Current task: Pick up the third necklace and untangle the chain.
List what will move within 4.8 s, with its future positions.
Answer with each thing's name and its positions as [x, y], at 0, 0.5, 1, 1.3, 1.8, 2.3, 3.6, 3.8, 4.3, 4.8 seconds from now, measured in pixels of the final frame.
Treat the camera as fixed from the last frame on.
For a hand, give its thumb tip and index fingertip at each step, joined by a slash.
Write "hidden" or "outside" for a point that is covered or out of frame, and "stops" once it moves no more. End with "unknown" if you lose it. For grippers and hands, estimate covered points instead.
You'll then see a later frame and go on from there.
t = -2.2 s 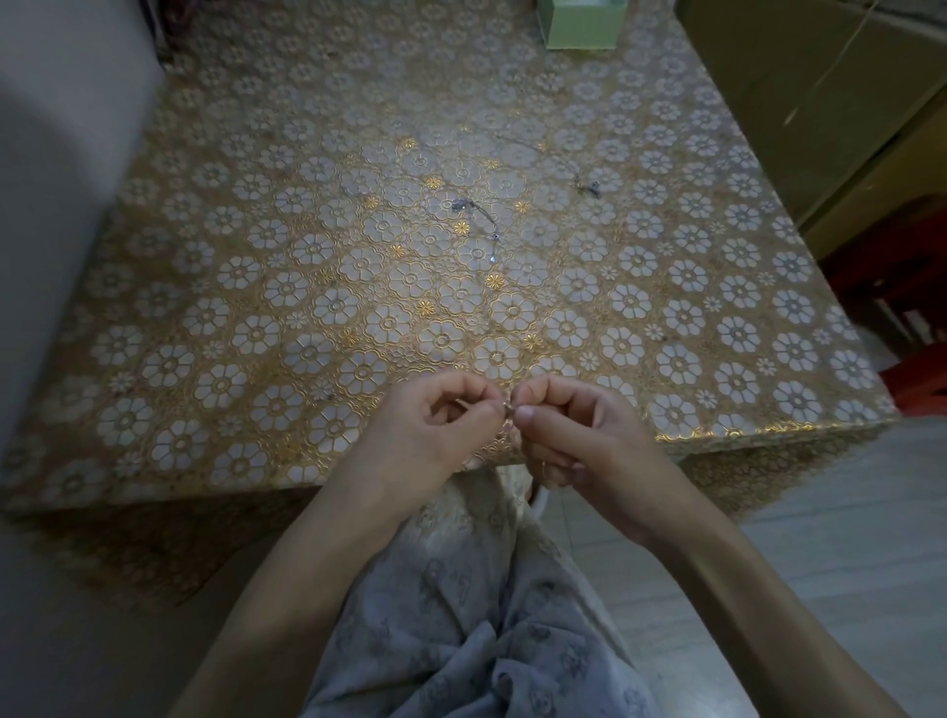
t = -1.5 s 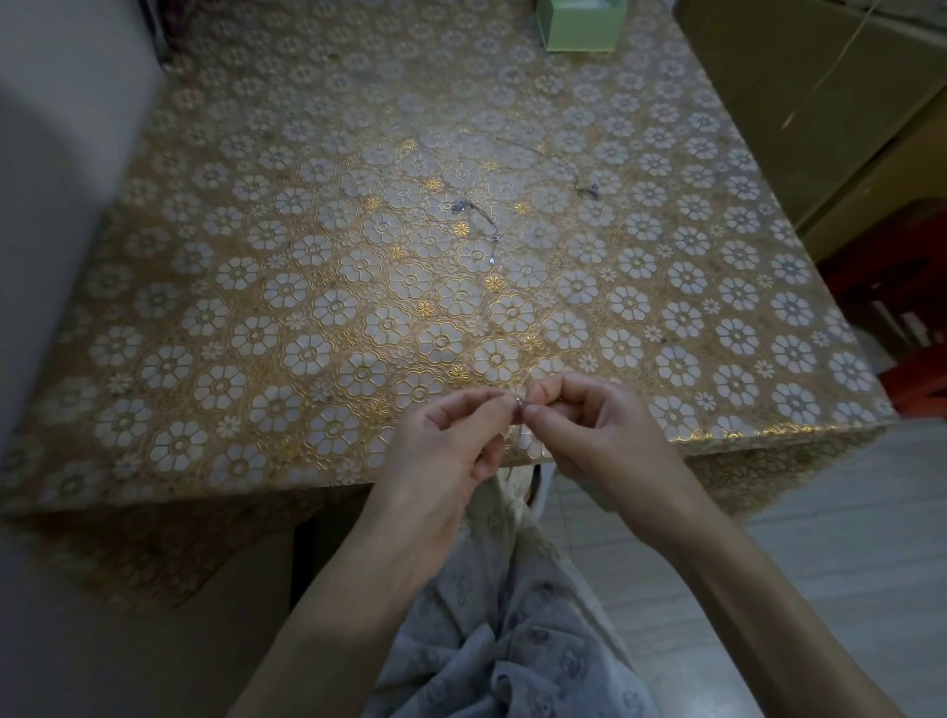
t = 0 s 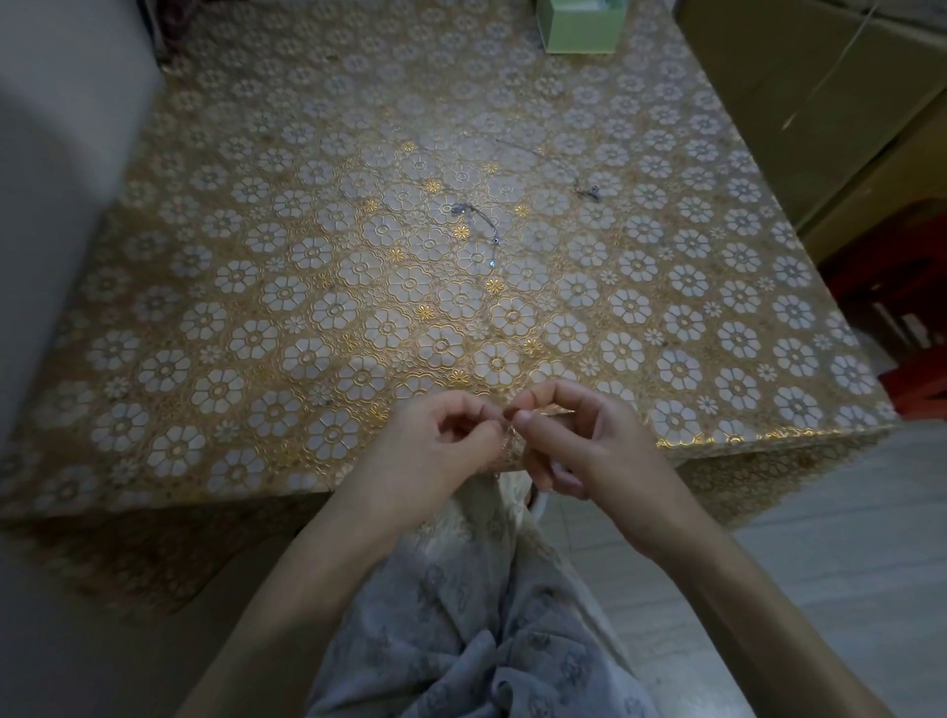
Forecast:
thin chain necklace with small round pendant: [509, 425] [507, 427] [519, 423] [501, 422] [506, 410] [514, 416] [511, 418] [508, 420] [493, 425] [490, 414]
left hand: [502, 425]/[513, 437] [508, 415]/[508, 426] [516, 428]/[523, 439] [500, 423]/[513, 433] [506, 406]/[502, 405] [504, 421]/[522, 411] [489, 395]/[480, 420] [474, 381]/[488, 406] [454, 364]/[467, 371] [456, 379]/[471, 384]
right hand: [511, 419]/[513, 421] [506, 423]/[515, 433] [514, 428]/[523, 432] [504, 420]/[511, 430] [502, 405]/[512, 417] [511, 411]/[520, 420] [514, 414]/[521, 428] [516, 411]/[522, 422] [499, 448]/[507, 444] [497, 452]/[495, 378]

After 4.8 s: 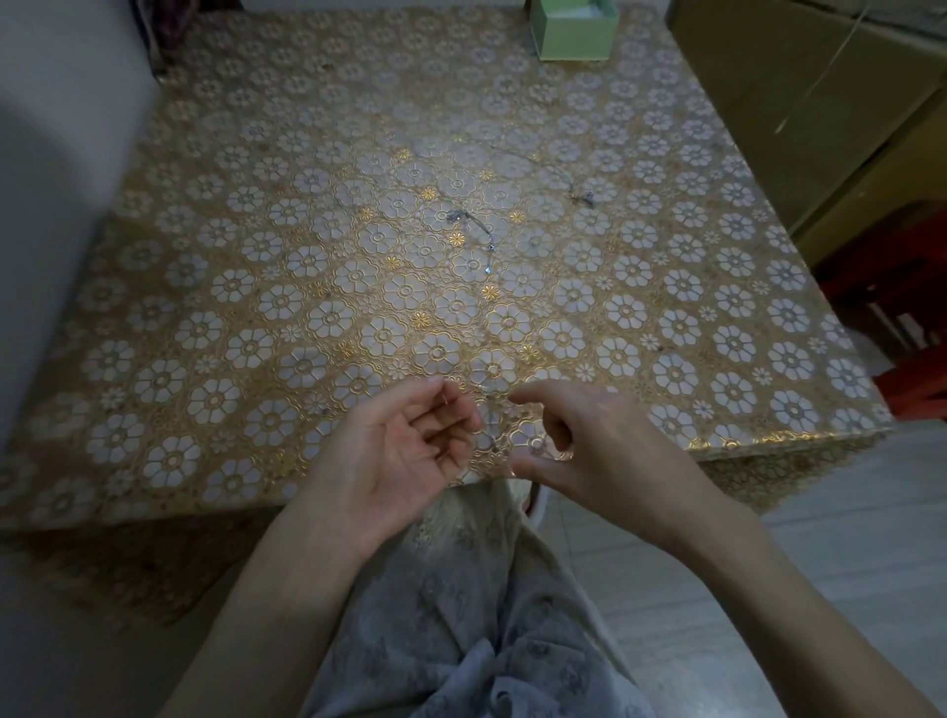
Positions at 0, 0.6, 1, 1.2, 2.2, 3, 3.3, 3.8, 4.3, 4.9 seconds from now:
thin chain necklace with small round pendant: [485, 422] [487, 397] [486, 394] [483, 386] [493, 376] [479, 410] [485, 410] [484, 390] [480, 395] [491, 383]
left hand: [451, 388]/[466, 393] [457, 377]/[469, 389] [456, 363]/[480, 371] [461, 361]/[485, 368] [472, 354]/[478, 368] [469, 373]/[489, 377] [456, 382]/[482, 395] [475, 365]/[505, 364] [467, 357]/[474, 373] [416, 361]/[432, 382]
right hand: [493, 459]/[491, 385] [517, 389]/[515, 414] [500, 391]/[465, 378] [497, 391]/[466, 396] [512, 380]/[509, 385] [485, 420]/[473, 438] [510, 407]/[497, 426] [491, 410]/[470, 411] [493, 400]/[471, 406] [527, 397]/[508, 409]

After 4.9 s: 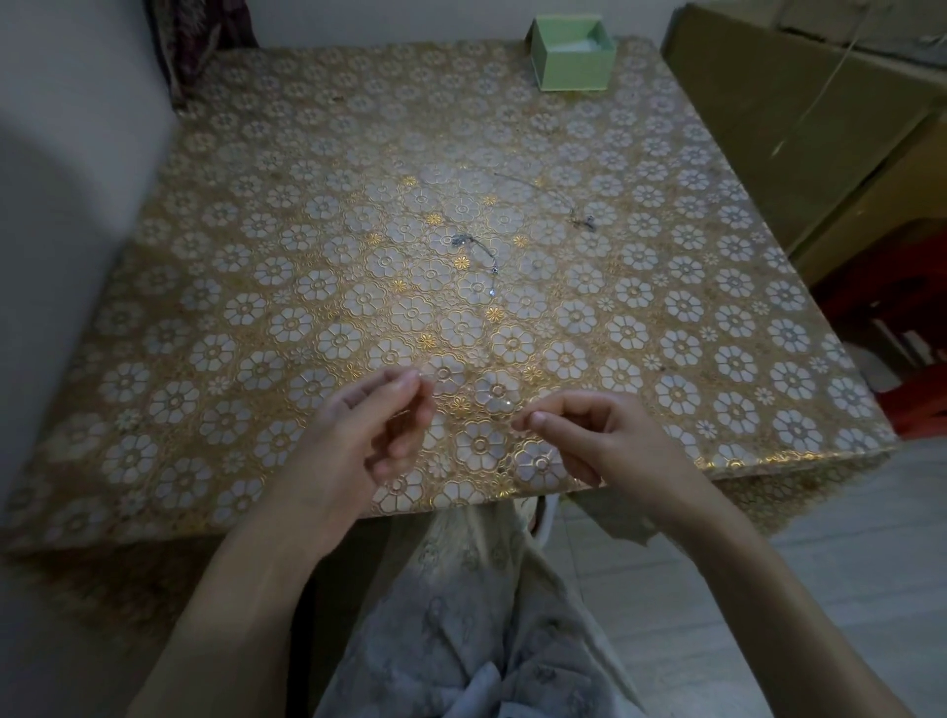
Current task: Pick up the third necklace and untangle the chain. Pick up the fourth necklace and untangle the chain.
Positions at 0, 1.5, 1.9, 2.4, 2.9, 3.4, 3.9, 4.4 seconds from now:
thin chain necklace with small round pendant: [496, 406] [430, 115] [316, 207] [184, 304] [145, 351] [159, 365] [163, 369] [168, 373]
left hand: [423, 384]/[439, 406] [349, 158]/[388, 196] [221, 211]/[241, 229] [110, 229]/[119, 237] [138, 247]/[150, 247] [169, 282]/[180, 274] [291, 282]/[301, 258] [393, 275]/[399, 260]
right hand: [531, 418]/[513, 431] [534, 115]/[501, 109] [457, 206]/[427, 229] [253, 334]/[240, 349] [155, 385]/[139, 378] [171, 382]/[174, 395] [350, 292]/[339, 306] [480, 228]/[491, 224]

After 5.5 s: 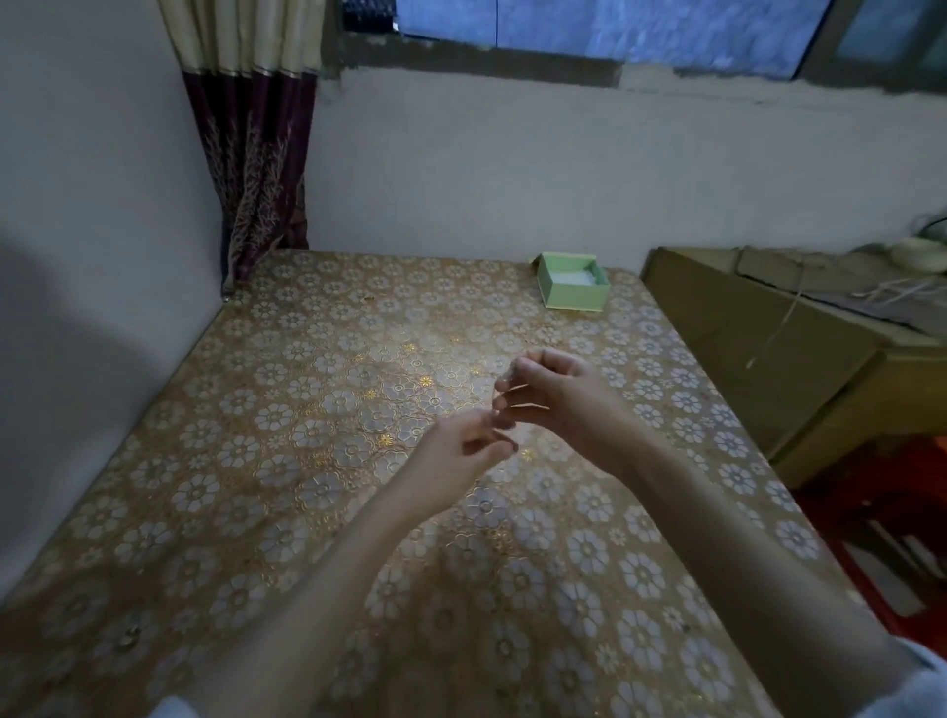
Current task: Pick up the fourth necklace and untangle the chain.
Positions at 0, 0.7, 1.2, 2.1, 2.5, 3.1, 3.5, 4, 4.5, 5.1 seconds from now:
silver chain necklace with bluish charms: [503, 415] [537, 421] [522, 449] [499, 482] [497, 516] [456, 496] [461, 527] [533, 597] [551, 604] [539, 606]
left hand: [510, 445]/[516, 424] [522, 455]/[542, 467] [516, 494]/[538, 501] [449, 459]/[456, 468] [449, 472]/[471, 486] [443, 399]/[475, 423] [356, 378]/[381, 396] [523, 564]/[532, 568] [562, 615]/[560, 617] [538, 624]/[535, 638]
right hand: [516, 362]/[507, 377] [543, 381]/[534, 361] [545, 399]/[524, 372] [543, 497]/[511, 469] [559, 490]/[526, 467] [467, 516]/[418, 522] [485, 565]/[463, 571] [543, 588]/[534, 611] [545, 612]/[561, 646] [544, 625]/[552, 620]

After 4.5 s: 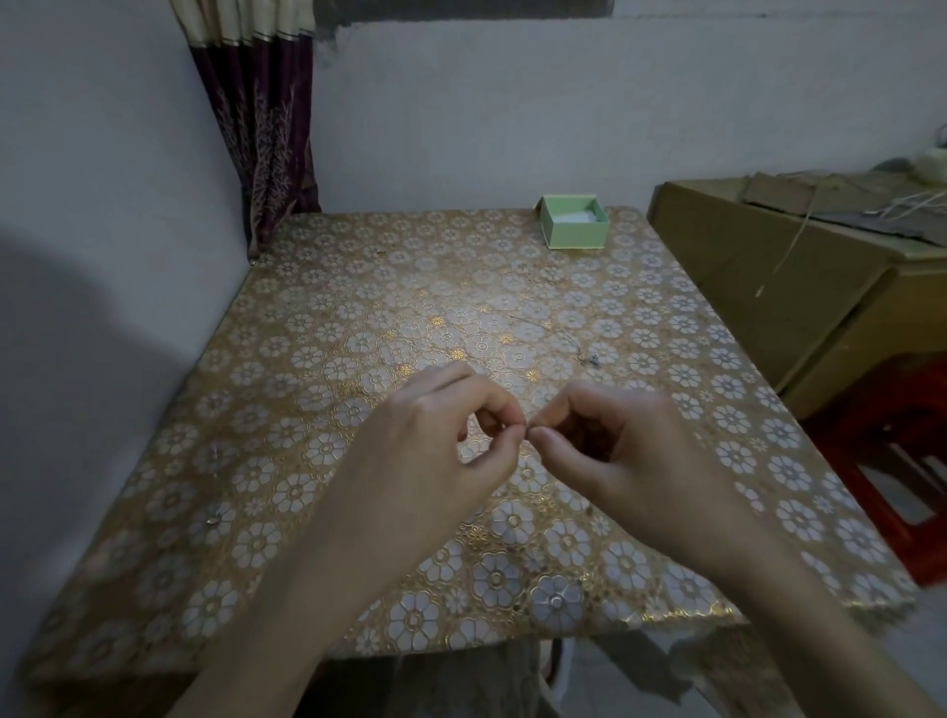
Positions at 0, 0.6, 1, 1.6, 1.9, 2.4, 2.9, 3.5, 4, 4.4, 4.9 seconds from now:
silver chain necklace with bluish charms: [527, 435] [518, 437] [519, 438] [519, 447] [527, 456] [514, 443] [522, 441] [535, 426] [532, 435] [531, 452] [529, 454]
left hand: [528, 429]/[529, 436] [514, 443]/[510, 447] [522, 441]/[513, 445] [521, 445]/[516, 453] [535, 440]/[525, 457] [515, 434]/[523, 459] [541, 433]/[529, 459] [526, 417]/[529, 419] [514, 415]/[511, 426] [520, 429]/[520, 441] [529, 435]/[532, 439]
right hand: [520, 436]/[531, 456] [518, 440]/[524, 438] [521, 430]/[523, 433] [525, 441]/[526, 442] [529, 445]/[535, 451] [524, 430]/[521, 434] [526, 431]/[529, 437] [532, 430]/[537, 443] [530, 439]/[536, 453] [533, 442]/[535, 457] [536, 436]/[522, 457]

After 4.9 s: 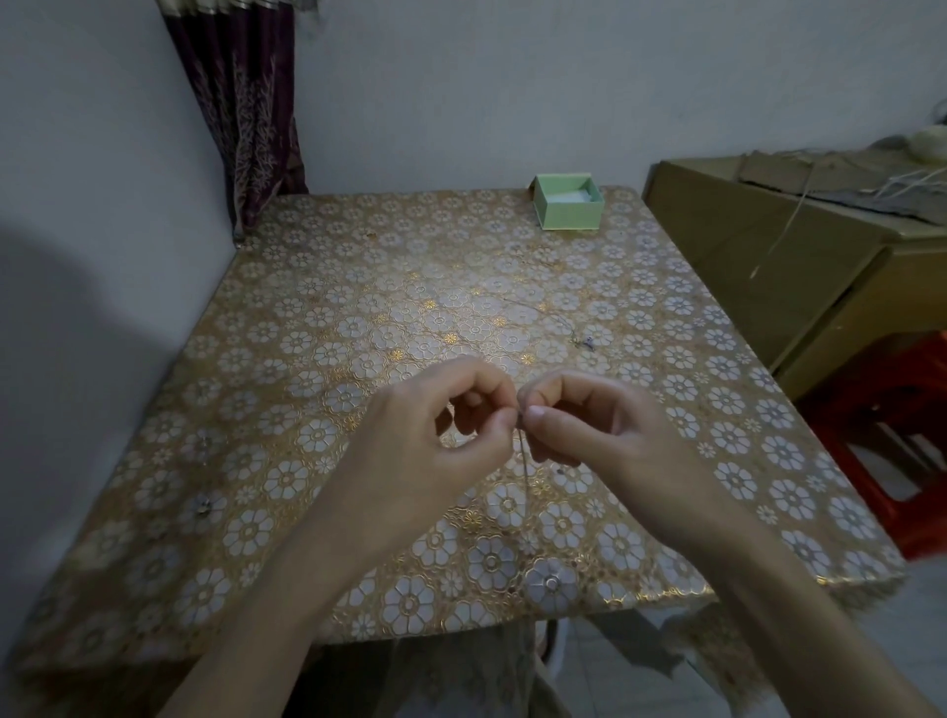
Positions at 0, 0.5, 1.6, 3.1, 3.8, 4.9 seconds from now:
silver chain necklace with bluish charms: [522, 437] [524, 429] [520, 417] [519, 423] [516, 434] [526, 435]
left hand: [523, 418]/[526, 421] [516, 418]/[521, 422] [506, 405]/[507, 412] [511, 415]/[515, 422] [515, 415]/[516, 424] [516, 435]/[507, 442]
right hand: [529, 418]/[515, 440] [532, 414]/[522, 430] [519, 414]/[518, 429] [525, 416]/[526, 423] [516, 423]/[517, 430] [524, 440]/[533, 453]

